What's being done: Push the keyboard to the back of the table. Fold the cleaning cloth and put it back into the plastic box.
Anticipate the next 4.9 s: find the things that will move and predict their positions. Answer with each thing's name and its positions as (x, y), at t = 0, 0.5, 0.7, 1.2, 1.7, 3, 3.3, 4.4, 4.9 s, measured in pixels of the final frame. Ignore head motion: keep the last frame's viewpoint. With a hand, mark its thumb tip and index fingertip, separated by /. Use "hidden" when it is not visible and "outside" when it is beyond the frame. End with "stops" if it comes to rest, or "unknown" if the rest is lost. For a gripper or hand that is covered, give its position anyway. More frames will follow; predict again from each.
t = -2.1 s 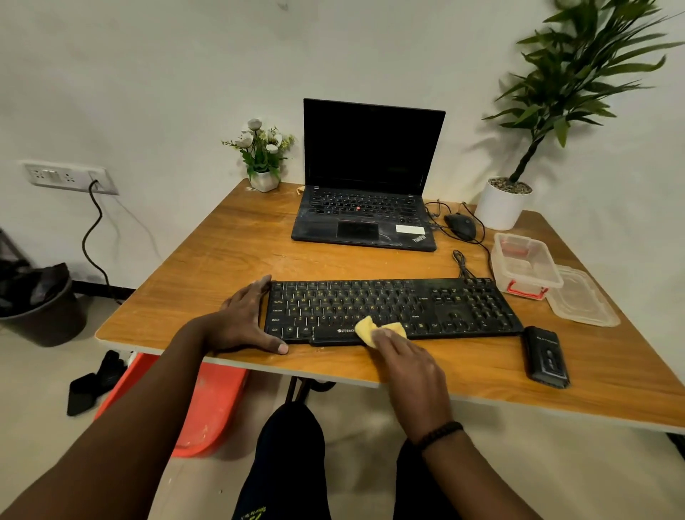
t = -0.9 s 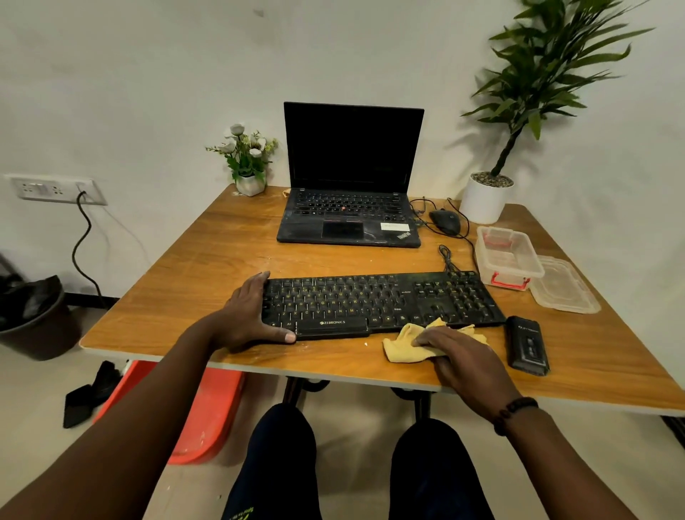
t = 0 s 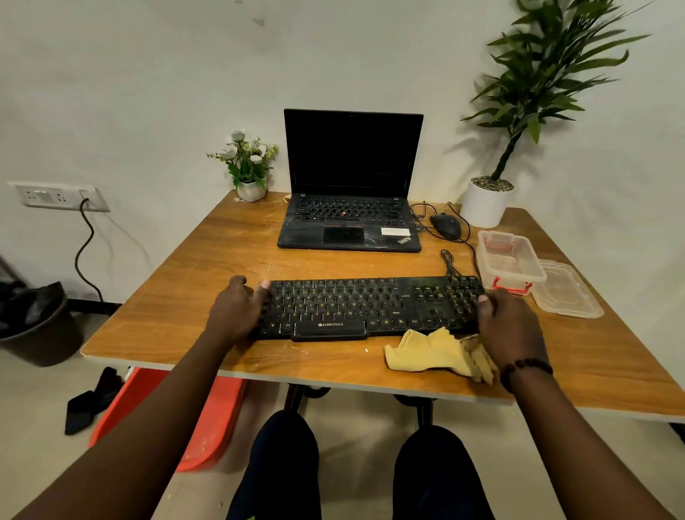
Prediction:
yellow cleaning cloth: (439, 354) (439, 354) (439, 354) (439, 354) (439, 354) (403, 346) (422, 325) (425, 320) (422, 327)
black external keyboard: (370, 307) (364, 308) (362, 296) (351, 220) (346, 225) stops
left hand: (267, 281)/(244, 281) (262, 282)/(238, 305) (253, 268)/(232, 294) (254, 191)/(251, 225) (264, 201)/(257, 232) (404, 348)/(397, 335) (419, 315)/(414, 309) (411, 294)/(414, 276) (413, 303)/(421, 312)
right hand: (485, 296)/(484, 297) (469, 287)/(488, 304) (470, 271)/(482, 293) (448, 203)/(453, 222) (431, 216)/(433, 226) (401, 352)/(406, 337) (412, 335)/(422, 327) (441, 289)/(438, 272) (429, 298)/(428, 294)

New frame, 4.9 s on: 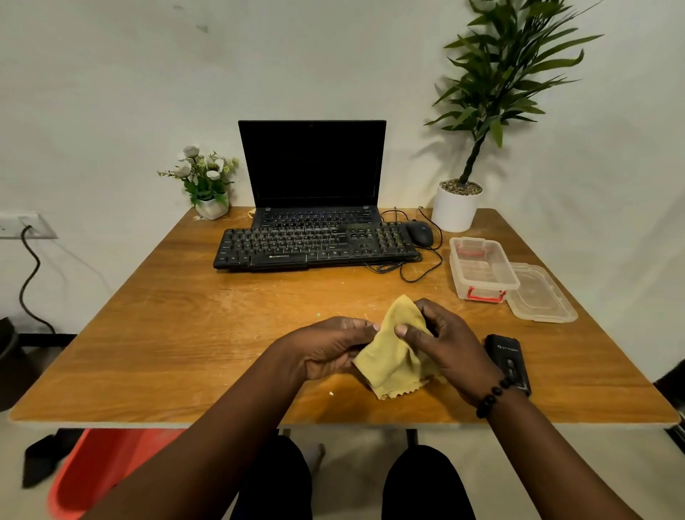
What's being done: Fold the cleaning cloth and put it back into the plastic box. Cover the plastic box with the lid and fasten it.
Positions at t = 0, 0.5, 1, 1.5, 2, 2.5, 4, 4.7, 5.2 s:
yellow cleaning cloth: (396, 351) (389, 330) (401, 330) (407, 343) (438, 308) (495, 221) (494, 232) stops
small black rectangular case: (508, 362) (508, 362) (508, 362) (508, 362) (508, 362) (508, 362) (499, 349) (487, 253) (482, 270)
clear plastic lid: (541, 293) (541, 293) (541, 293) (541, 293) (541, 293) (541, 293) (541, 293) (541, 293) (560, 301)
left hand: (382, 330)/(392, 337) (377, 303)/(378, 303) (392, 289)/(406, 295) (400, 286)/(407, 286) (408, 258)/(410, 264) (449, 274)/(452, 253) (471, 327)/(466, 307) (459, 299)/(468, 270) (457, 293)/(458, 265)
right hand: (398, 326)/(397, 321) (404, 331)/(397, 327) (406, 305)/(411, 296) (402, 331)/(396, 310) (447, 311)/(439, 288) (494, 246)/(490, 237) (475, 357)/(514, 346) (475, 261)/(493, 245) (516, 261)/(518, 258)

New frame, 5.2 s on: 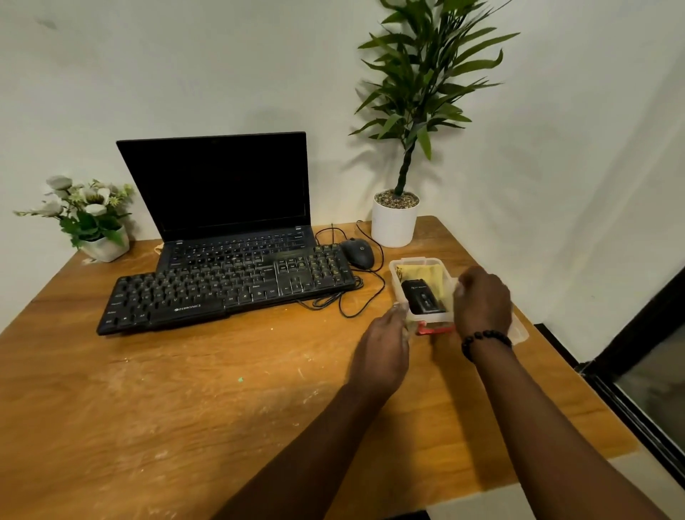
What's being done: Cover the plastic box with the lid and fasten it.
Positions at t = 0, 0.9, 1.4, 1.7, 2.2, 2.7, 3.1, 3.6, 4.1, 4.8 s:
clear plastic lid: (512, 325) (528, 311) (457, 271) (441, 282) (435, 289) (430, 288) stops
left hand: (403, 331)/(401, 296) (410, 340)/(403, 310) (425, 289)/(419, 280) (413, 302)/(411, 291) (413, 301)/(405, 296) (410, 303)/(396, 279) (421, 301)/(406, 272) (424, 304)/(399, 275) (426, 306)/(404, 281) (433, 320)/(422, 306)
right hand: (462, 284)/(464, 279) (530, 304)/(535, 301) (494, 294)/(487, 292) (475, 304)/(484, 301) (470, 308)/(470, 296) (466, 299)/(470, 301) (425, 274)/(428, 255) (451, 261)/(447, 259) (449, 310)/(454, 324) (454, 315)/(456, 307)

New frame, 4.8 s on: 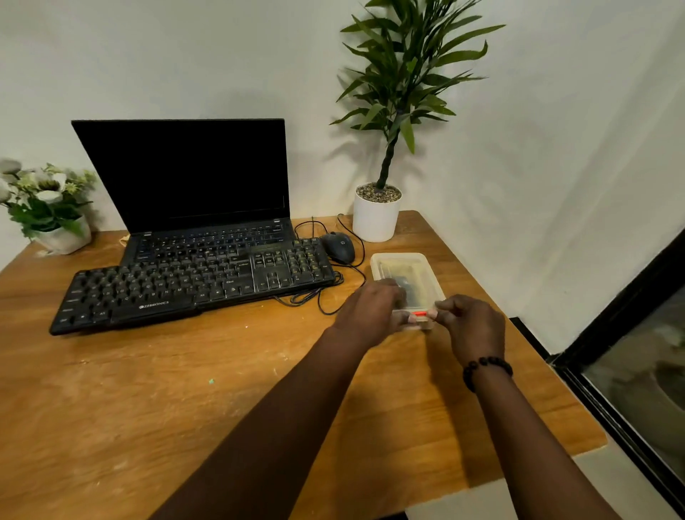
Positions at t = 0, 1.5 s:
right hand: (434, 311)/(437, 302) (402, 253)/(402, 245)

